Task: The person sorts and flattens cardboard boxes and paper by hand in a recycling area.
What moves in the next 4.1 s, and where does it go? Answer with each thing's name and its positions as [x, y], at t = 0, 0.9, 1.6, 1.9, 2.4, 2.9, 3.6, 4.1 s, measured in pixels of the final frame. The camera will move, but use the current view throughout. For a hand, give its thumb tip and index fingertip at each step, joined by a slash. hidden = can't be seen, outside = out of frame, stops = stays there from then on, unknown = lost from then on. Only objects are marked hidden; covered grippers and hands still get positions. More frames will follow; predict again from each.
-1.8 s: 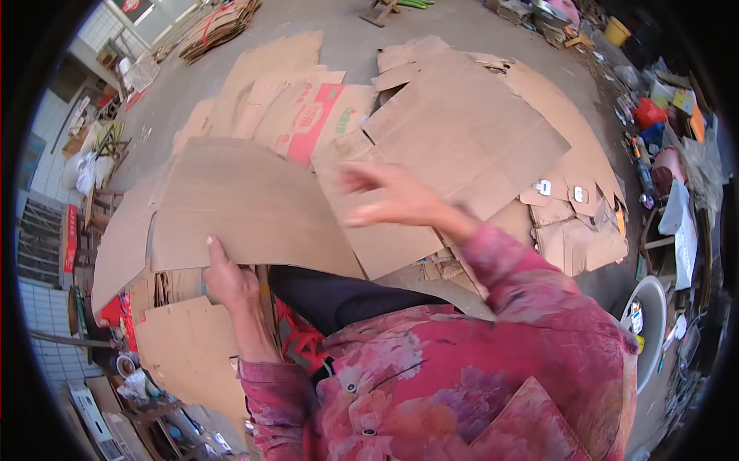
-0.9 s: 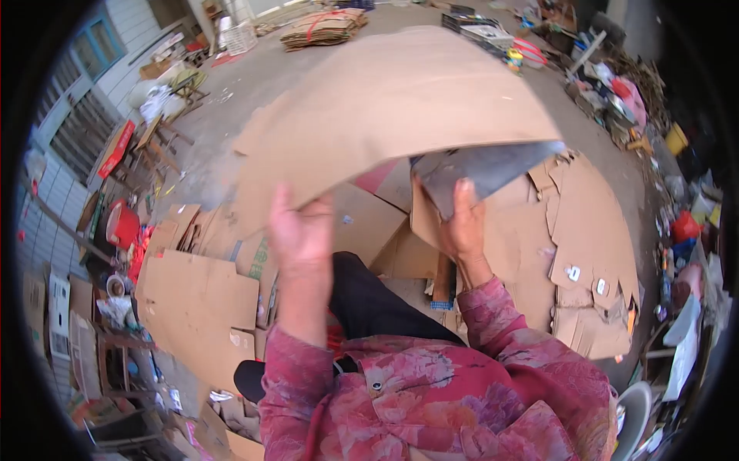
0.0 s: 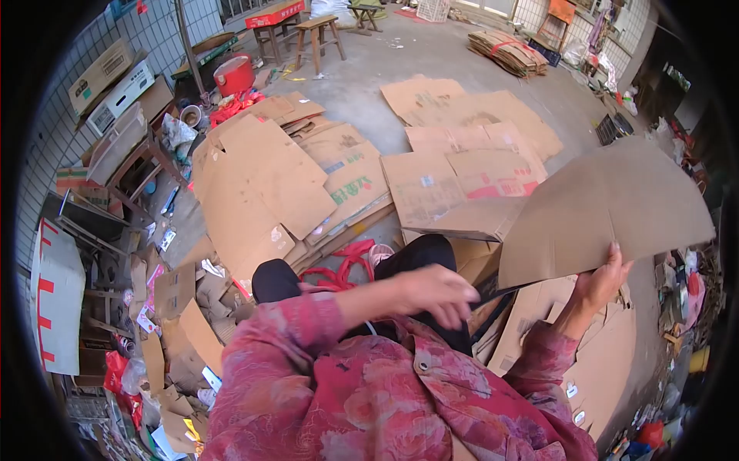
large flattened brown box with blue inside: [606, 213] [578, 165] [408, 157] [320, 128] [291, 186] [295, 196] [297, 201] [302, 175]
flattened brown box with red and green print: [462, 187] [462, 187] [462, 187] [462, 187] [462, 187] [443, 184] [487, 204] [487, 204]
left hand: [470, 285]/[473, 294] [383, 218]/[398, 231] [260, 192]/[270, 185] [182, 204]/[194, 193] [214, 232]/[212, 231] [224, 240]/[221, 238] [222, 240]/[218, 240] [219, 229]/[213, 227]
right hand: [616, 241]/[625, 230] [700, 168]/[692, 138] [568, 172]/[566, 157] [439, 136]/[435, 124] [355, 198]/[352, 198] [395, 226]/[406, 229] [425, 216]/[418, 221] [371, 191]/[374, 194]

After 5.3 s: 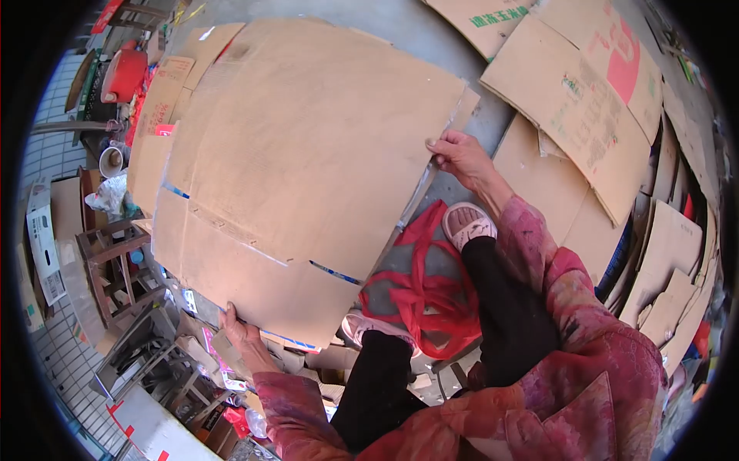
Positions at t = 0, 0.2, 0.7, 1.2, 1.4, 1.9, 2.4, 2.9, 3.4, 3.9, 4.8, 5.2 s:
large flattened brown box with blue inside: [300, 173] [298, 187] [291, 197] [293, 204] [293, 205] [296, 168] [281, 157] [275, 159] [274, 158] [262, 167] [306, 174] [286, 183]
left hand: [228, 302]/[224, 294] [230, 300]/[227, 292] [234, 296]/[229, 290] [223, 290]/[221, 295] [226, 290]/[220, 297] [227, 290]/[221, 295] [232, 248]/[195, 241] [250, 219]/[217, 203] [253, 216]/[222, 202] [251, 216]/[220, 203] [224, 290]/[224, 297] [208, 306]/[209, 296]
right hand: [429, 139]/[437, 144] [427, 146]/[434, 150] [427, 144]/[435, 149] [424, 145]/[433, 149] [423, 143]/[431, 149] [422, 150]/[431, 155] [422, 150]/[434, 156] [358, 142]/[356, 93] unknown

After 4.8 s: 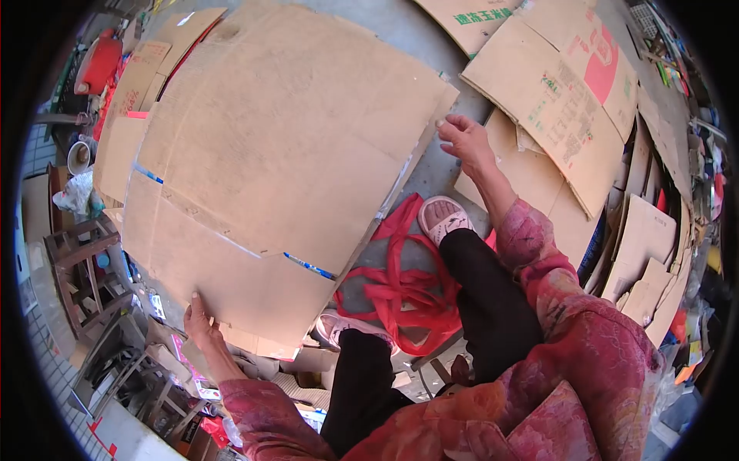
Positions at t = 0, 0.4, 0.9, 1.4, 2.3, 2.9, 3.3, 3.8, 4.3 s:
large flattened brown box with blue inside: [277, 167] [267, 176] [233, 178] [242, 163] [235, 157] [247, 158] [249, 155] [252, 144] [234, 164]
left hand: [194, 292]/[194, 300] [178, 311]/[178, 299] [167, 356]/[152, 337] [173, 289]/[170, 284] [190, 224]/[157, 212] [212, 207]/[179, 191] [210, 207]/[178, 193] unknown
right hand: [437, 123]/[443, 122] [424, 122]/[424, 128] [422, 124]/[411, 126] [346, 119]/[345, 116] [350, 109]/[355, 121] [352, 111]/[360, 125] [356, 111]/[363, 124] [359, 107]/[366, 119] [132, 146]/[126, 120]

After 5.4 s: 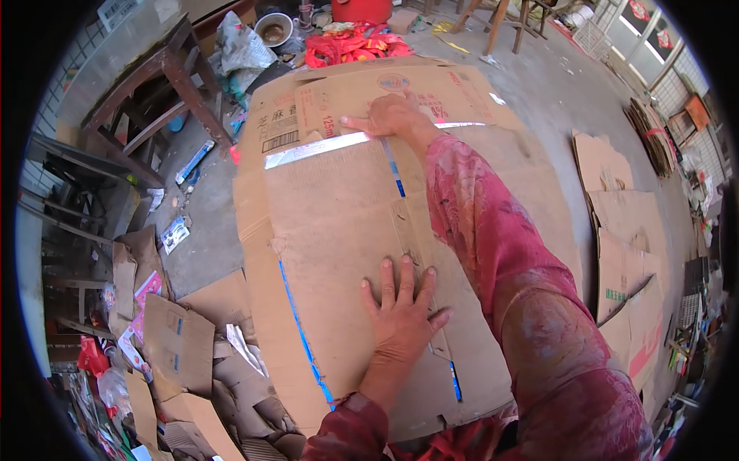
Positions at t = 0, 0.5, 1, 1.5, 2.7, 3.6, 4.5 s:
left hand: [446, 313]/[433, 274] [447, 312]/[433, 273] [448, 314]/[434, 273] [456, 391]/[451, 348] unknown
right hand: [345, 119]/[380, 134] [370, 126]/[378, 115] [394, 178]/[405, 150] outside outside unknown

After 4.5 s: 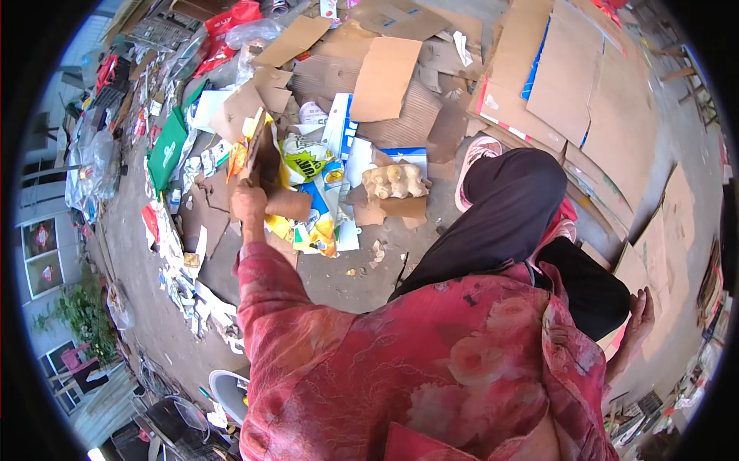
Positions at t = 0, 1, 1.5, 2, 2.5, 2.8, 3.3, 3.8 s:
colorful turtle chips bag: [307, 184] [307, 184] [384, 130] [405, 171] [469, 111] [491, 105] [593, 60] [673, 179]
torn brown cardboard scrap: [266, 173] [313, 204] [313, 204] [313, 204] [313, 204] [313, 204] [313, 204] hidden
left hand: [252, 188]/[251, 183] [298, 178]/[296, 177] [294, 123]/[298, 119] [378, 110]/[383, 36] [403, 131]/[411, 121] [443, 116]/[444, 98] [539, 123]/[524, 62] [605, 130]/[600, 125]
right hand: [645, 293]/[647, 286] [646, 303]/[646, 295] [521, 179]/[548, 107] [473, 181]/[468, 167] [527, 132]/[506, 118] [564, 123]/[543, 109] [632, 160]/[603, 120] [687, 225]/[685, 210]

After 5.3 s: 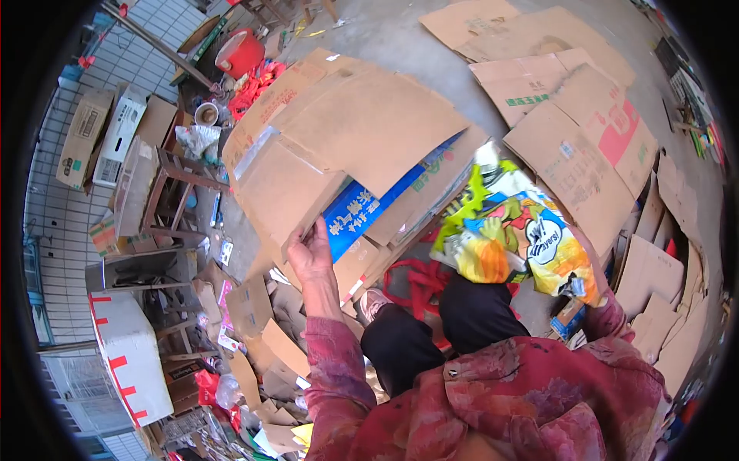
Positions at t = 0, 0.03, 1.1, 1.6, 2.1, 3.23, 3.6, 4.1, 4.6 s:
large flattened brown box with blue inside: [341, 144] [341, 142] [350, 149] [341, 154] [339, 184] stops
long cardboard strip with blue and white side: [315, 393] [315, 393] [315, 393] [315, 393] [315, 393] [315, 393] [316, 395] [351, 429] [360, 392]
left hand: [298, 225]/[302, 216] [296, 220]/[300, 210] [314, 252]/[309, 240] [320, 255]/[318, 246] [332, 260]/[343, 256] [346, 398]/[339, 407] [339, 401]/[335, 405] [355, 437]/[355, 434] [365, 393]/[354, 387]
right hand: [562, 230]/[543, 222] [562, 232]/[542, 223] [423, 148]/[417, 146] [339, 117]/[340, 88] [342, 133]/[346, 111] [339, 205]/[320, 188] unknown

